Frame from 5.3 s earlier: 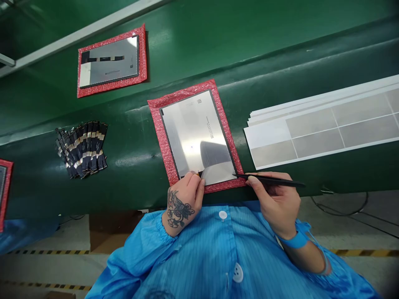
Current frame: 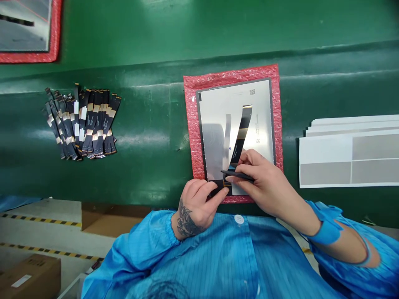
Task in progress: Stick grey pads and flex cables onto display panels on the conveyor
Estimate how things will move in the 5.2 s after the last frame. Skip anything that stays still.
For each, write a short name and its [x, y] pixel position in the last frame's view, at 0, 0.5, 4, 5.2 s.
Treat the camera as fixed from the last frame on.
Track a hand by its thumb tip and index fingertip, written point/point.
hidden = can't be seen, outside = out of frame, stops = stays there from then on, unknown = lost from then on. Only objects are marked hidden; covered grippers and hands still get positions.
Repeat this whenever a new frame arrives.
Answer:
black tweezers: [239, 175] [239, 176] outside outside
display panel on red bubble wrap: [236, 133] [236, 133] [43, 10] [43, 10]
black flex cable: [241, 140] [242, 139] outside outside
left hand: [219, 193]/[227, 189] [218, 192]/[227, 189] [188, 171]/[183, 163] [326, 193]/[356, 160]
right hand: [231, 174]/[237, 184] [231, 174]/[235, 183] outside outside/[384, 184]

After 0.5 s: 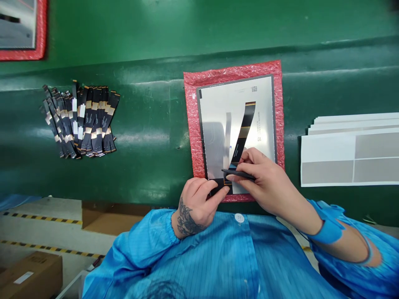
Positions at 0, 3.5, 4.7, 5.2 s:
black tweezers: [240, 174] outside outside outside
display panel on red bubble wrap: [237, 131] [35, 2] stops
black flex cable: [243, 137] outside stops
grey adhesive pad: [327, 171] [327, 171] [327, 171] [346, 181]
left hand: [218, 191]/[227, 187] [188, 170]/[183, 161] [327, 192]/[358, 159] [348, 147]/[353, 163]
right hand: [231, 172]/[236, 181] outside outside/[386, 183] outside

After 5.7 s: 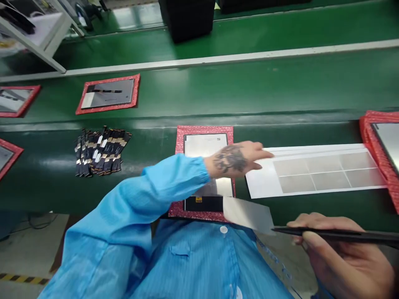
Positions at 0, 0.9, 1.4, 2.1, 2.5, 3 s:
black tweezers: [337, 235] [265, 209] [264, 217] stops
grey adhesive pad: [248, 215] [217, 201] stops
left hand: [255, 167]/[267, 162] [203, 201]/[199, 208] stops
right hand: [297, 228]/[310, 230] [248, 204]/[253, 204] [246, 208]/[249, 209] stops

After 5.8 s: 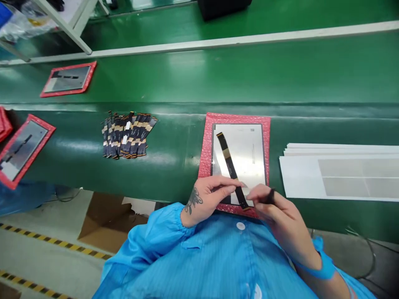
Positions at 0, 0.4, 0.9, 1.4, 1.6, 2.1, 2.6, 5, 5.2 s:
black tweezers: [268, 198] [262, 186] [244, 184] [241, 187] [241, 188] [240, 189] [255, 180] hidden hidden
black flex cable: [231, 169] [250, 171] [247, 159] [243, 161] [243, 161] [242, 161] [174, 63] stops
left hand: [238, 188]/[243, 191] [233, 187]/[242, 179] [222, 199]/[228, 194] [221, 198]/[229, 198] [222, 199]/[228, 197] [224, 199]/[231, 199] [216, 198]/[222, 189] outside/[377, 174] [357, 60]/[385, 107]
right hand: [250, 202]/[248, 203] [240, 195]/[248, 201] [236, 183]/[238, 191] [234, 183]/[236, 192] [235, 184]/[237, 193] [238, 186]/[235, 194] [252, 177]/[257, 178] unknown

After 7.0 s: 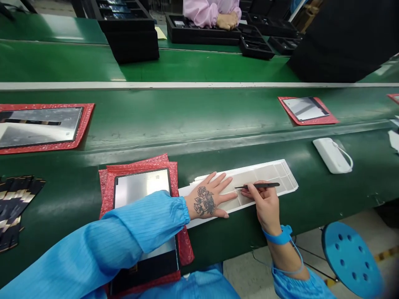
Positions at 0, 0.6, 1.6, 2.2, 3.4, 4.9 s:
black tweezers: [257, 186] [252, 183] [186, 265] [199, 262] [203, 268] [202, 269]
grey adhesive pad: [228, 184] [222, 187] [157, 228] [157, 253] [163, 253] [163, 255]
left hand: [229, 218]/[238, 198] [234, 215]/[236, 205] [135, 270]/[130, 242] [122, 272]/[119, 290] [137, 272]/[135, 283] [141, 268]/[131, 282]
right hand: [248, 185]/[255, 184] [244, 181]/[249, 181] [155, 276]/[188, 238] [185, 261]/[197, 253] [191, 263]/[199, 260] [189, 263]/[198, 261]

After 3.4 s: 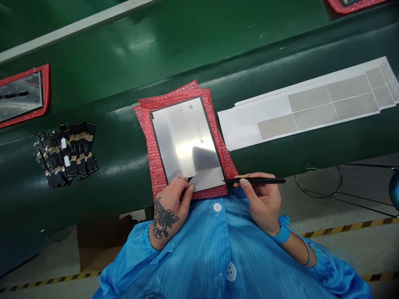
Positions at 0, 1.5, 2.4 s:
black tweezers: [256, 181] [255, 181] [284, 187]
left hand: [189, 186]/[189, 194] [191, 183]/[185, 194] [227, 203]/[225, 176]
right hand: [240, 178]/[248, 177] [239, 178]/[248, 177] [263, 177]/[269, 177]

